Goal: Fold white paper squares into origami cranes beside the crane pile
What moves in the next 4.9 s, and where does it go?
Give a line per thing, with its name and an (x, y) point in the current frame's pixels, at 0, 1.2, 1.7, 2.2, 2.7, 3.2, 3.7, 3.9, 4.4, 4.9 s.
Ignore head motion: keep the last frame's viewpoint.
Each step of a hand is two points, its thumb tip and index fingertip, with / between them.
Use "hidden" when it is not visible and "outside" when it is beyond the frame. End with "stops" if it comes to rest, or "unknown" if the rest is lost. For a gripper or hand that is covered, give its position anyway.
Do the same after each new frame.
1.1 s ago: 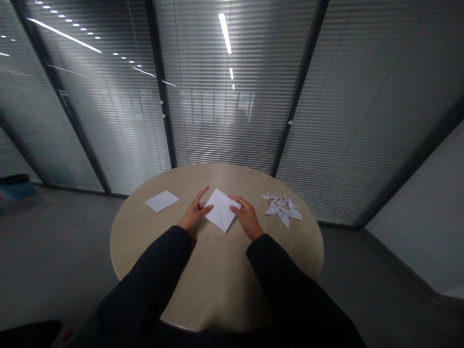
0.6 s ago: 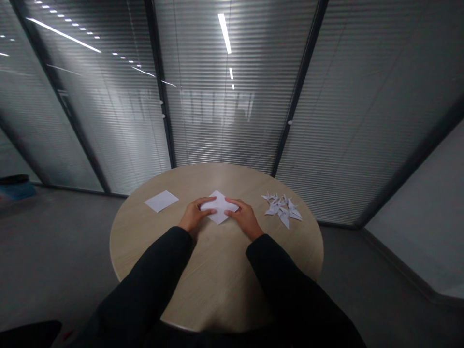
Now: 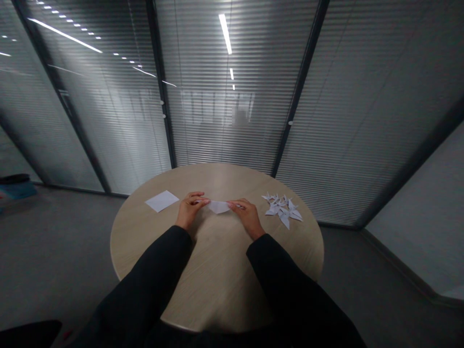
left hand: (208, 201)/(207, 200) (219, 214)/(221, 199) (209, 212)/(220, 201) (214, 212)/(215, 196) (217, 212)/(216, 199) (212, 203)/(213, 202) (205, 197)/(203, 199) (202, 194)/(205, 196) (206, 196)/(207, 196) (196, 190)/(209, 198)
right hand: (229, 204)/(227, 203) (230, 204)/(230, 209) (223, 211)/(231, 191) (231, 205)/(230, 199) (229, 207)/(230, 197) (229, 204)/(228, 203) (233, 202)/(232, 201) stops

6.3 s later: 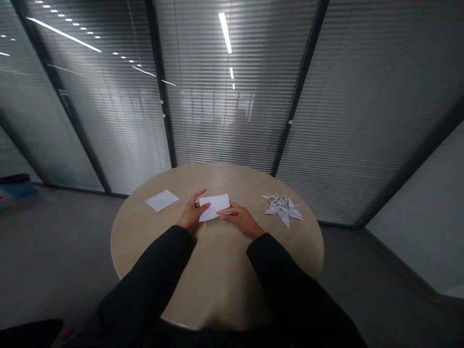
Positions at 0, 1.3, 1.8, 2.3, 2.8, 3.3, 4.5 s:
white origami paper square: (215, 206) (222, 205) (221, 207) (221, 208) (223, 215) (222, 208) (223, 218)
left hand: (212, 204)/(206, 190) (219, 207)/(212, 194) (217, 206)/(214, 199) (217, 206)/(216, 201) (220, 210)/(220, 203) (219, 207)/(212, 196) (221, 208)/(219, 199)
right hand: (220, 217)/(218, 212) (229, 204)/(233, 196) (228, 204)/(229, 204) (229, 204)/(228, 204) (226, 207)/(224, 208) stops

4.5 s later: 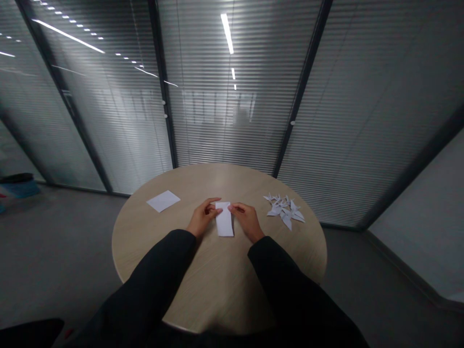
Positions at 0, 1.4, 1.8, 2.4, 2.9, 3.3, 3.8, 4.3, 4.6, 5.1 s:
white origami paper square: (224, 219) (217, 220) (219, 216) (220, 215) (221, 212) (221, 208) (222, 207) (224, 206) (225, 206) (228, 204)
left hand: (222, 210)/(221, 201) (214, 202)/(215, 207) (216, 203)/(218, 207) (220, 206)/(218, 210) (221, 207)/(218, 212) (221, 207)/(218, 211) (222, 209)/(218, 215) (225, 213)/(223, 217) (224, 213)/(222, 216) (223, 211)/(219, 212)

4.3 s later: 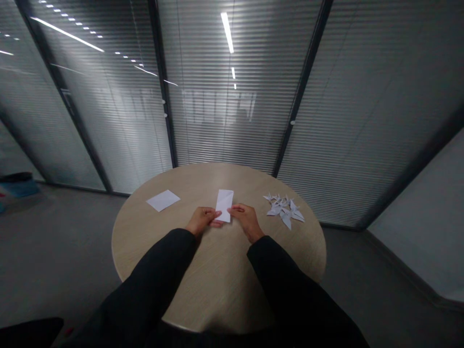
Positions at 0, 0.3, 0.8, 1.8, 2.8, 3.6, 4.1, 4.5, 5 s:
white origami paper square: (224, 205) (224, 205) (228, 203) (224, 216) (220, 217) (223, 227) (226, 217) (226, 221) (225, 225)
left hand: (225, 212)/(222, 217) (224, 212)/(221, 216) (222, 211)/(219, 211) (214, 207)/(215, 213) (214, 203)/(212, 211) (221, 209)/(220, 216) (222, 210)/(217, 204) (223, 211)/(218, 209) (223, 211)/(220, 210)
right hand: (227, 209)/(229, 209) (226, 210)/(227, 210) (225, 211)/(227, 211) (229, 207)/(229, 207) (225, 212)/(225, 213) (219, 217)/(220, 219) (226, 210)/(227, 211) (226, 210)/(226, 211) (225, 212)/(225, 215)

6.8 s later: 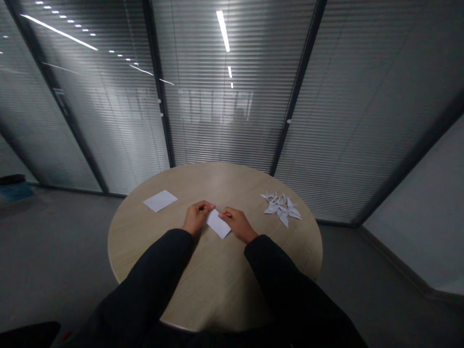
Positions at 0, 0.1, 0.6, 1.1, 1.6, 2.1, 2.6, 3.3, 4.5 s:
white origami paper square: (218, 223) (219, 224) (215, 219) (213, 217) (212, 213) (210, 209) (215, 209) (223, 208) (219, 205)
left hand: (216, 207)/(214, 210) (216, 207)/(214, 209) (212, 203)/(210, 207) (207, 200)/(206, 203) (205, 197)/(204, 203) (200, 195)/(199, 201) (204, 203)/(202, 197) (223, 222)/(222, 205) (215, 205)/(217, 203)
right hand: (219, 215)/(220, 220) (220, 215)/(221, 220) (219, 214)/(222, 220) (220, 213)/(221, 219) (224, 209)/(226, 217) (218, 212)/(217, 213) (221, 211)/(220, 213) (226, 204)/(227, 210) (226, 206)/(224, 207)

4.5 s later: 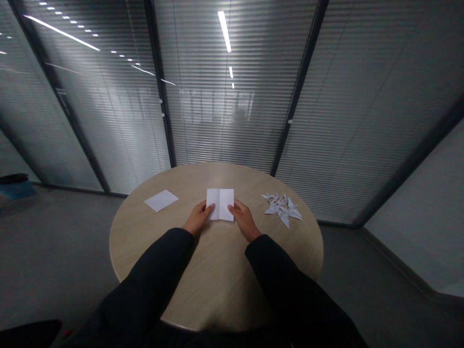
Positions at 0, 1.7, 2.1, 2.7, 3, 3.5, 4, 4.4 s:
left hand: (216, 205)/(218, 203) (213, 208)/(213, 204) (215, 209)/(215, 198) (221, 212)/(214, 194) (220, 210)/(216, 198) (220, 208)/(215, 201) (219, 209)/(214, 202) (220, 211)/(217, 205)
right hand: (227, 205)/(225, 207) (224, 207)/(221, 208) (228, 204)/(227, 208) (227, 206)/(232, 196) (226, 206)/(229, 202) (227, 205)/(227, 203) (227, 206)/(227, 207) (225, 209)/(224, 209)

